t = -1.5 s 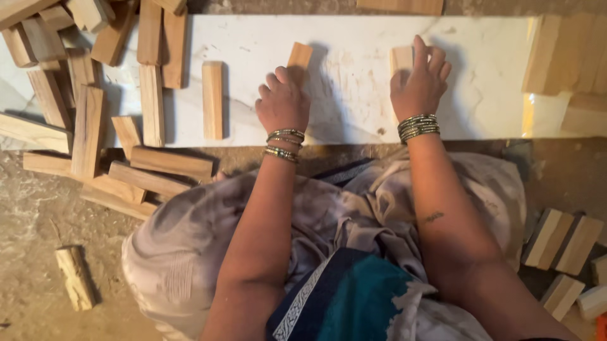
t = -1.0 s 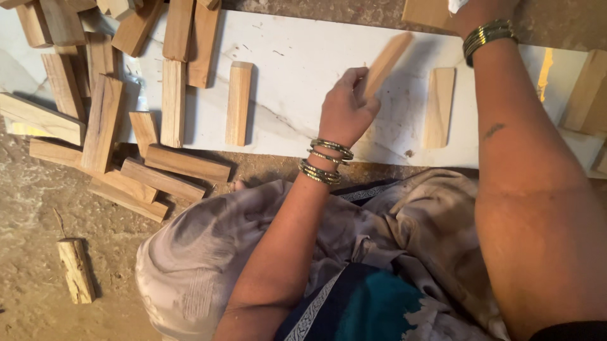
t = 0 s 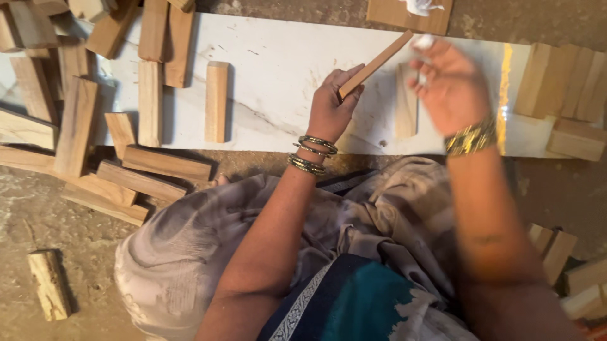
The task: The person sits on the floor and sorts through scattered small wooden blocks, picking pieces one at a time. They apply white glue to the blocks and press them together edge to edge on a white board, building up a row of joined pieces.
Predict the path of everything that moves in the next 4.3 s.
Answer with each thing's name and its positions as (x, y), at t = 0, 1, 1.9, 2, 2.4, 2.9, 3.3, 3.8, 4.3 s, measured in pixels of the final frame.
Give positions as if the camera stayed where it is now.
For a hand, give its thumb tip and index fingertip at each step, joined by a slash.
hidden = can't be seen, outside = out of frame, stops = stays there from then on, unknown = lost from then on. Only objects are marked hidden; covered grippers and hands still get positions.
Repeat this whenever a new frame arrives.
left hand: (359, 90)/(361, 67) (354, 97)/(366, 63) (348, 98)/(357, 59) (350, 95)/(357, 59) (348, 97)/(354, 57) (349, 98)/(355, 61) (351, 100)/(356, 63) (352, 94)/(358, 66) (356, 95)/(362, 67)
right hand: (433, 82)/(427, 49) (417, 92)/(389, 55) (387, 112)/(358, 79) (390, 108)/(367, 77) (377, 109)/(354, 77) (376, 111)/(352, 83) (387, 112)/(360, 79) (424, 85)/(410, 43) (432, 81)/(415, 39)

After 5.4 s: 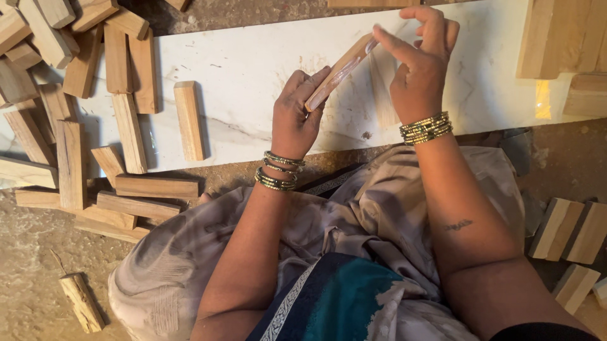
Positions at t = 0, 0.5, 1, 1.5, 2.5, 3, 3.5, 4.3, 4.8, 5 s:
orange-brown wooden block: (342, 70) (334, 65) (339, 65) (337, 72) (291, 68) (300, 78) stops
pale cream wooden block: (384, 89) (384, 89) (384, 89) (384, 89) (384, 89) (381, 82) (330, 62) (337, 71) (338, 82) (342, 80)
left hand: (322, 98)/(327, 66) (318, 94)/(319, 63) (322, 90)/(322, 67) (322, 95)/(323, 69) (293, 105)/(280, 67) (328, 113)/(313, 73) (337, 102)/(327, 68) (330, 109)/(325, 74) (327, 118)/(325, 81) (330, 106)/(326, 77)
right hand: (413, 66)/(374, 38) (365, 90)/(331, 67) (405, 73)/(374, 23) (405, 72)/(372, 40) (380, 86)/(380, 46) (378, 88)/(407, 33) (371, 94)/(357, 65) (376, 75)/(350, 51) (371, 79)/(363, 48) (377, 82)/(380, 43)

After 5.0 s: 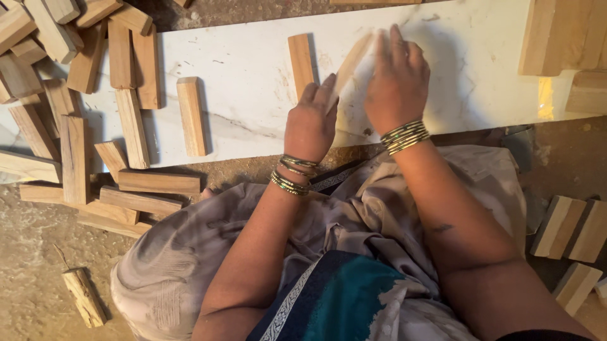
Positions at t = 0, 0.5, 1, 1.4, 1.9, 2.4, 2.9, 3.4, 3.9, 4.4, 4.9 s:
pale cream wooden block: (348, 69) (360, 63) (348, 65) (336, 66) (327, 67) stops
left hand: (335, 99)/(331, 69) (309, 85)/(297, 56) (310, 136)/(287, 45) (309, 134)/(291, 41) (313, 135)/(293, 39) (314, 134)/(291, 39) (314, 134)/(292, 39) (317, 131)/(298, 41) (318, 129)/(301, 43) (316, 130)/(299, 42) (300, 57)/(281, 33)
right hand: (381, 74)/(385, 35) (365, 63)/(383, 32) (354, 71)/(365, 31) (344, 73)/(352, 33) (338, 74)/(342, 36) (337, 74)/(340, 36) (336, 73)/(340, 37) (336, 73)/(345, 34) (354, 74)/(347, 37) (355, 68)/(349, 33) (343, 48)/(358, 14)

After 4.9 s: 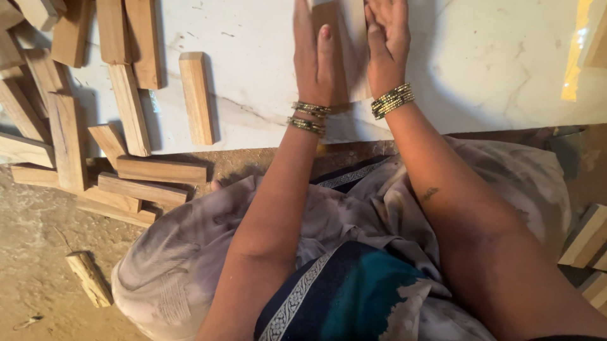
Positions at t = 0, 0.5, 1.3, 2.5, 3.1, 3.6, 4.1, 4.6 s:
orange-brown wooden block: (335, 52) (345, 49) (349, 53) (314, 66) (340, 94) stops
pale cream wooden block: (357, 49) (356, 45) (357, 49) (323, 42) (337, 67) stops
left hand: (324, 32)/(303, 1) (337, 35)/outside (343, 38)/(320, 3) (254, 110)/(230, 69) (325, 116)/(311, 62) (326, 99)/(319, 70) stops
right hand: (373, 22)/outside (366, 39)/outside (367, 39)/outside (343, 90)/(331, 18) (354, 105)/(340, 31) (354, 99)/(344, 51) (353, 97)/(347, 59) (353, 97)/(347, 59)

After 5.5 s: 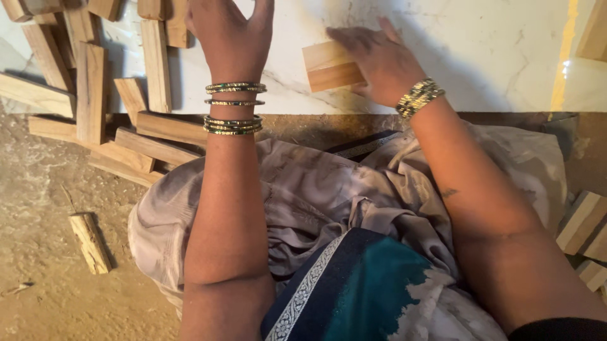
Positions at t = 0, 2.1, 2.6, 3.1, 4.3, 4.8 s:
orange-brown wooden block: (343, 75) hidden hidden (592, 39) hidden hidden
dark brown grained wooden block: (91, 94) (91, 94) (91, 94) (91, 94) (112, 54) (121, 45)
left hand: outside (272, 10)/outside (272, 11)/outside outside (115, 65)/(99, 56) (131, 55)/(96, 37)

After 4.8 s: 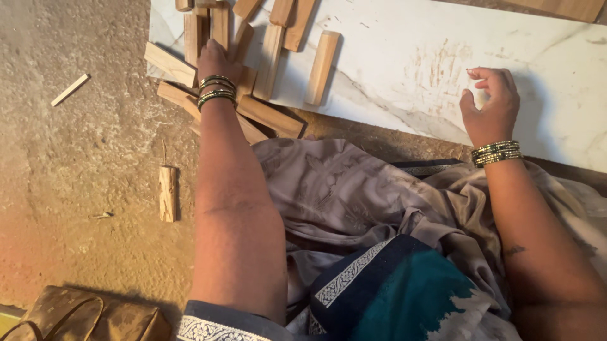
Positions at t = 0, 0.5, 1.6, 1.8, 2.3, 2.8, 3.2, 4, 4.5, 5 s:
dark brown grained wooden block: (239, 49) (247, 47) (358, 59) (422, 77) (391, 75) (395, 80) (397, 84) (399, 72) (398, 66) (398, 66)
pale streaked wooden block: (268, 62) (268, 62) (393, 66) (416, 67) (428, 102) (424, 86) (419, 86) (428, 76) (414, 49) (243, 44)
left hand: (241, 58)/(221, 40) (246, 48)/(239, 38) (352, 77)/(339, 46) (414, 100)/(399, 65) (371, 92)/(377, 52) (369, 133)/(379, 71) (372, 137)/(386, 71) (382, 101)/(393, 63) (419, 56)/(413, 55) (243, 43)/(238, 26)
right hand: (466, 94)/(471, 78) (462, 93)/(467, 79) (448, 92)/(453, 74) (451, 95)/(457, 76) (408, 121)/(450, 73) (399, 129)/(421, 75) (402, 132)/(420, 78) (424, 114)/(436, 66) (414, 101)/(447, 65) (440, 86)/(447, 71)

